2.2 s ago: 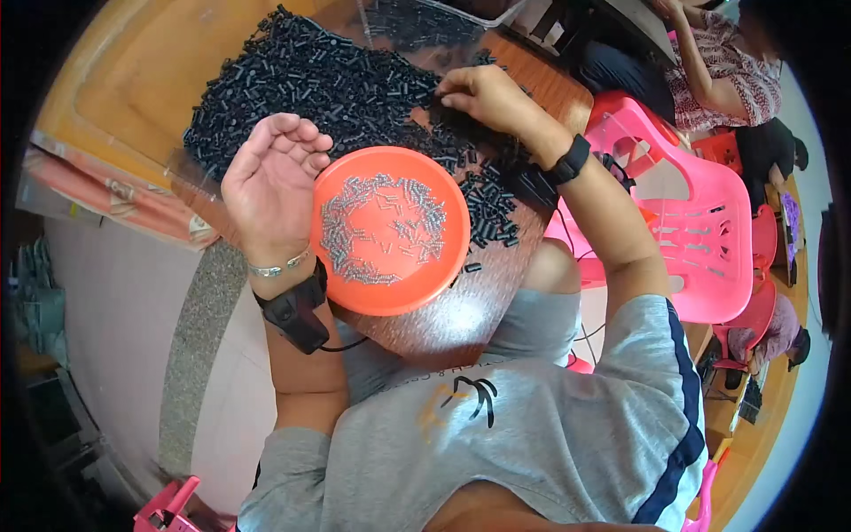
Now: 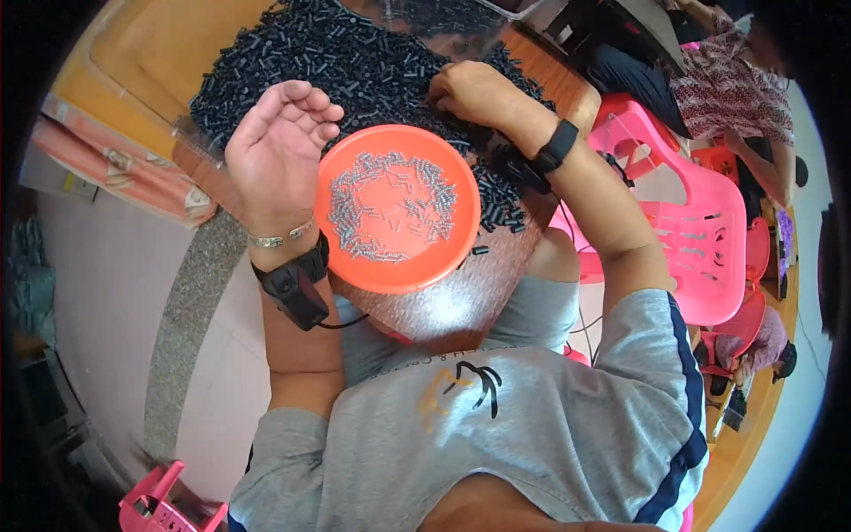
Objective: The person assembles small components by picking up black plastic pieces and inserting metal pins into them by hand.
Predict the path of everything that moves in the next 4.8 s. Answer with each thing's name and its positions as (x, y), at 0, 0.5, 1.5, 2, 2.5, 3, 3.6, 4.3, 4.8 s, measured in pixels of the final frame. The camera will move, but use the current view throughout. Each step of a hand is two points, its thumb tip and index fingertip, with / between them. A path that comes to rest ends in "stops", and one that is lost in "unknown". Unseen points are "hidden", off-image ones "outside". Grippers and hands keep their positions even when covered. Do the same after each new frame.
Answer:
small black plastic piece: hidden hidden hidden (439, 90) (411, 128) (404, 131) (393, 127) (375, 164) (375, 164)
right hand: (441, 103)/(433, 96) (440, 103)/(435, 95) (440, 90)/(438, 85) (445, 77)/(431, 69) (423, 119)/(421, 112) (421, 120)/(420, 121) (415, 132)/(405, 125) (502, 130)/(500, 117) (480, 140)/(485, 133)

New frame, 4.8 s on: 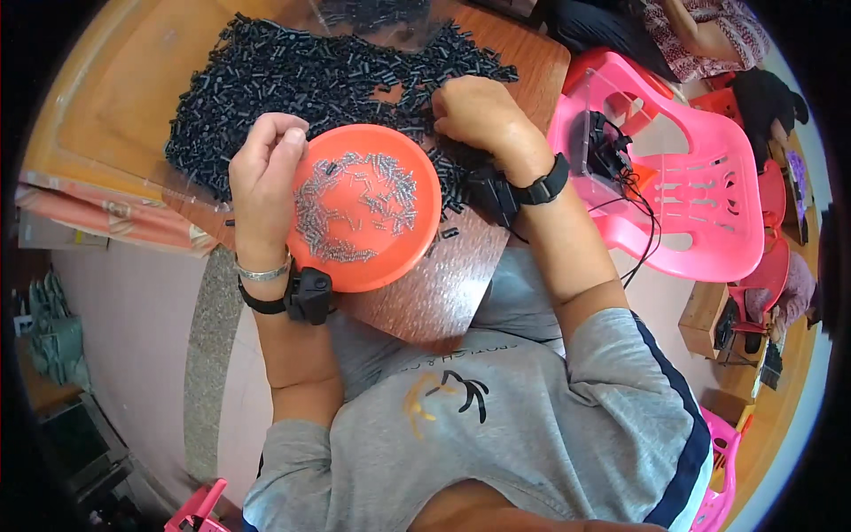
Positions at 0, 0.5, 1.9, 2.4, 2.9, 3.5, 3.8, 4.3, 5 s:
small black plastic housing: hidden (362, 133) (344, 142) (284, 125) (276, 126) (284, 125) (288, 123) (315, 131) (355, 144)
left hand: (294, 132)/(304, 131) (344, 143)/(356, 142) (330, 135)/(349, 145) (273, 126)/(293, 129) (261, 128)/(283, 128) (271, 127)/(292, 128) (275, 125)/(295, 127) (301, 128)/(322, 133) (347, 139)/(358, 149)
right hand: (441, 122)/(446, 113) (371, 138)/(375, 123) (356, 154)/(352, 130) (379, 169)/(376, 163) (371, 194)/(364, 187) (370, 203)/(370, 193) (368, 200)/(367, 190) (368, 139)/(361, 136) (361, 122)/(353, 121)

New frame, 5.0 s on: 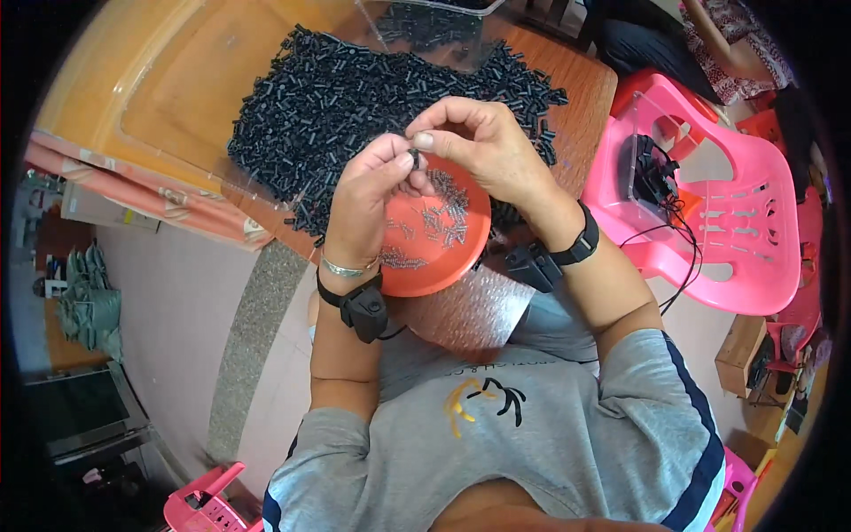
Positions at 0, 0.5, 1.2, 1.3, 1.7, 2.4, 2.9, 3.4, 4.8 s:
small black plastic piece: (387, 180) (387, 180) (387, 180) (387, 180) (385, 181) (394, 131) (421, 122) (406, 133) (403, 152)
small black plastic housing: (414, 158) (402, 154) (322, 141) (318, 140) (307, 137) (348, 140) (402, 153) (411, 156) (410, 167)
left hand: (406, 153)/(416, 163) (393, 148)/(407, 156) (306, 142)/(328, 141) (304, 140)/(325, 140) (294, 139)/(314, 138) (337, 138)/(358, 142) (390, 148)/(405, 159) (400, 153)/(413, 164) (400, 160)/(415, 172)
right hand: (419, 139)/(412, 137) (414, 156)/(402, 145) (449, 138)/(446, 131) (447, 140)/(443, 132) (401, 177)/(391, 172) (405, 131)/(398, 125) (426, 118)/(417, 115) (414, 128)/(408, 127) (409, 140)/(409, 146)

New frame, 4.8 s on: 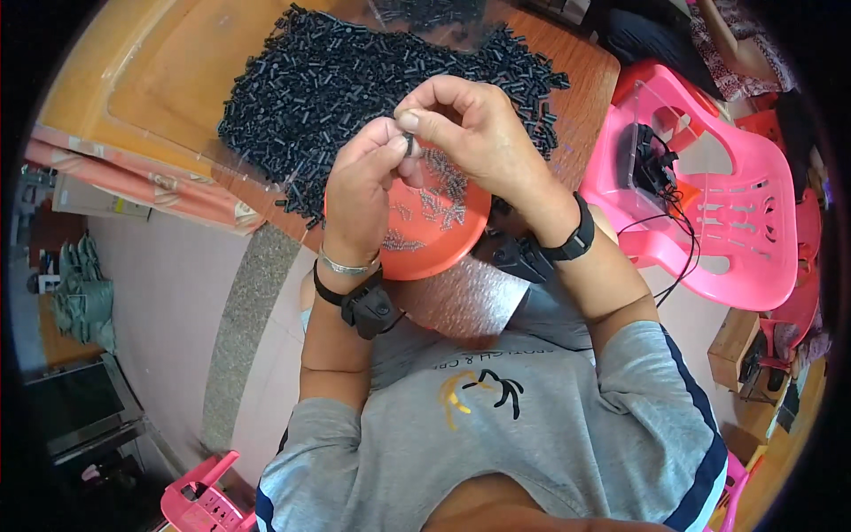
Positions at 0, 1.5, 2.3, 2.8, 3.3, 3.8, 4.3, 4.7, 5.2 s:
small black plastic piece: (402, 129) (388, 131) (387, 134) (385, 137) (382, 144) (380, 135) hidden hidden hidden
small black plastic housing: (408, 145) (392, 135) (392, 137) (391, 140) (388, 144) (387, 137) hidden hidden hidden
left hand: (397, 137)/(413, 150) (374, 134)/(397, 129) (378, 137)/(399, 131) (374, 134)/(394, 134) (373, 137)/(380, 144) (369, 130)/(384, 135) (295, 127)/(310, 129) (290, 124)/(305, 125) (296, 123)/(314, 124)
right hand: (407, 117)/(407, 123) (394, 153)/(394, 115) (394, 155)/(393, 116) (389, 157)/(392, 120) (386, 161)/(387, 128) (386, 156)/(386, 121) outside (509, 4)/outside (571, 56)/(574, 51)

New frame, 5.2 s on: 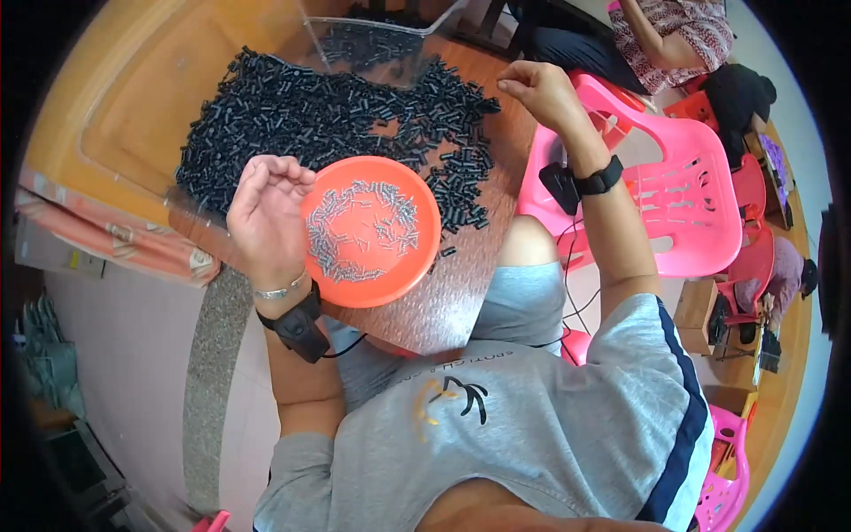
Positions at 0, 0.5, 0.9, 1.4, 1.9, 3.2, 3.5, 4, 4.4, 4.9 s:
left hand: (257, 167)/(274, 168) (241, 186)/(260, 185) (143, 283)/(162, 282) (159, 418)/(179, 395) (148, 425)/(165, 419) (187, 323)/(206, 321) (188, 319)/(206, 318) (183, 326)/(204, 323) (190, 329)/(211, 326) (215, 332)/(237, 331)

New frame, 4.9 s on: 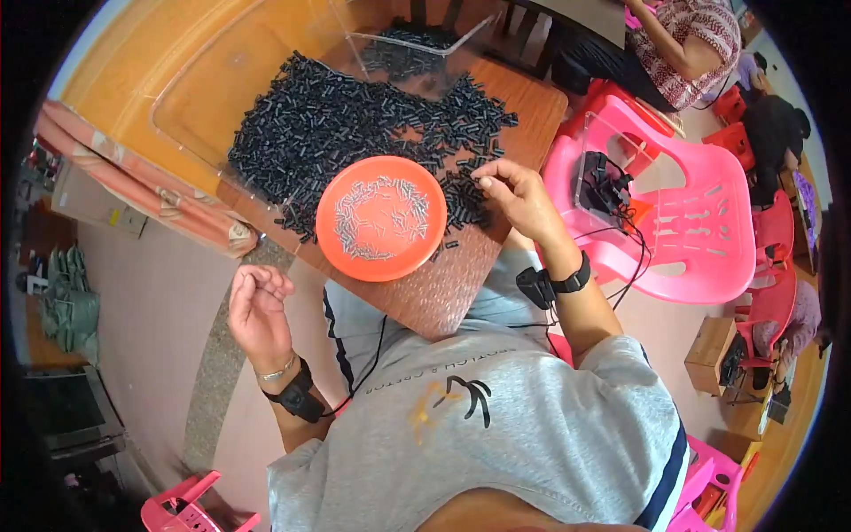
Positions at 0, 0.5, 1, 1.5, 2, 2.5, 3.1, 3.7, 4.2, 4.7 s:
right hand: (482, 181)/(478, 179) (491, 182)/(488, 179) (494, 189)/(497, 188) (494, 193)/(497, 192) (498, 193)/(498, 194) (497, 196)/(499, 197) (498, 193)/(501, 191) (513, 157)/(517, 158) (521, 103)/(526, 104) (494, 83)/(498, 82)

